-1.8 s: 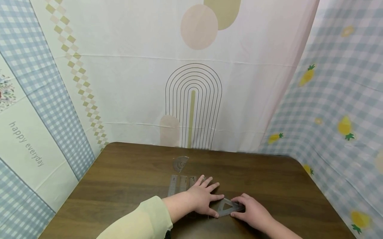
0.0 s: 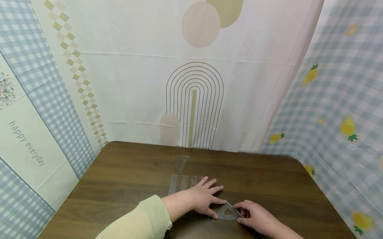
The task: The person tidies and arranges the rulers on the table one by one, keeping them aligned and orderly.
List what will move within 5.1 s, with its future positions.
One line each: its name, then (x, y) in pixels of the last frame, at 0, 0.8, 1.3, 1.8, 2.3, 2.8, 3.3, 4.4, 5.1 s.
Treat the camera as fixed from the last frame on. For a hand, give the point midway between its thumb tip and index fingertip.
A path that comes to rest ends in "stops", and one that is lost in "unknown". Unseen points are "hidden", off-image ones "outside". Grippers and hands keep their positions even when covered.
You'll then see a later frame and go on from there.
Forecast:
clear triangular set square: (229, 212) (229, 213) (229, 213) (222, 208) stops
right hand: (235, 214) (235, 214) (236, 211) (235, 207) (229, 196) (220, 182) (211, 172) (189, 158) (187, 158)

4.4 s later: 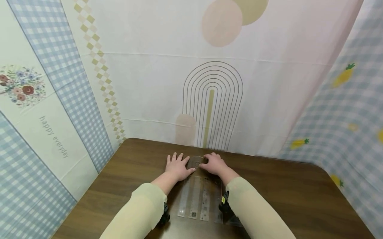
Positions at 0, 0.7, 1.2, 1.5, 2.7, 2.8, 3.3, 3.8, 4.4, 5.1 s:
clear semicircular protractor: (195, 163) (195, 163) (196, 160) (196, 160) (197, 160) (197, 159) (197, 158) (197, 157) (203, 157) (212, 166)
right hand: (203, 161) (201, 160) (201, 159) (201, 158) (203, 155) (203, 155) (202, 153) (203, 151) (209, 152) (221, 160)

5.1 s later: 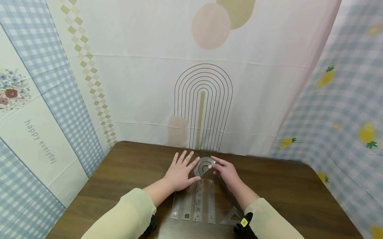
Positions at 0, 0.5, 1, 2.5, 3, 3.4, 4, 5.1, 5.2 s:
clear semicircular protractor: (204, 166) (212, 173) (222, 183) (253, 201) (263, 209) (266, 212) (270, 214) stops
left hand: (201, 167) (209, 174) unknown
right hand: (213, 160) (222, 168) (232, 178) (264, 197) (273, 205) (276, 208) (279, 210) (275, 213) (275, 212)

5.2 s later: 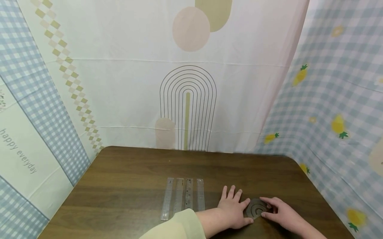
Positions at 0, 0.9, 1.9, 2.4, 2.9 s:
right hand: (261, 206) (260, 209) (265, 211) stops

